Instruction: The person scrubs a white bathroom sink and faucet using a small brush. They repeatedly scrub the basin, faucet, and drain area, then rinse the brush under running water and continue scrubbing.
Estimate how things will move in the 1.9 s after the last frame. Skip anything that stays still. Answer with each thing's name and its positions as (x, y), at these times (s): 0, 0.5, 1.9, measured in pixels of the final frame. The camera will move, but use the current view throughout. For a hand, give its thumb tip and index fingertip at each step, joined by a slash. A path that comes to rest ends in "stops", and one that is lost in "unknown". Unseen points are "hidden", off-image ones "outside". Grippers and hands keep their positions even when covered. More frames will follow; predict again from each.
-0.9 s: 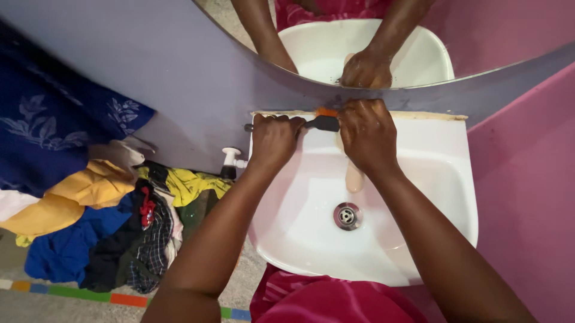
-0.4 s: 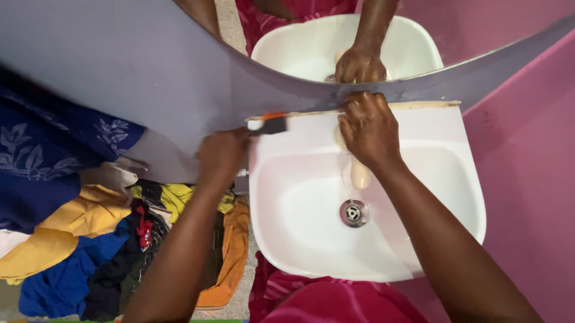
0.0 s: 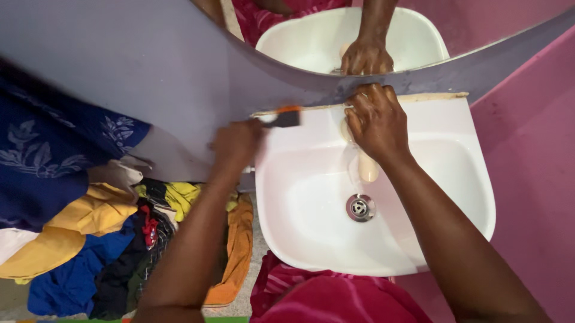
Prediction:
black scrub brush with orange bristles: (264, 124) (295, 128) (315, 151)
left hand: (265, 129)/(263, 128) (295, 131)/(289, 132) (320, 164)/(332, 159)
right hand: (348, 114)/(351, 103) (343, 112)/(345, 103) (330, 191)/(333, 166)

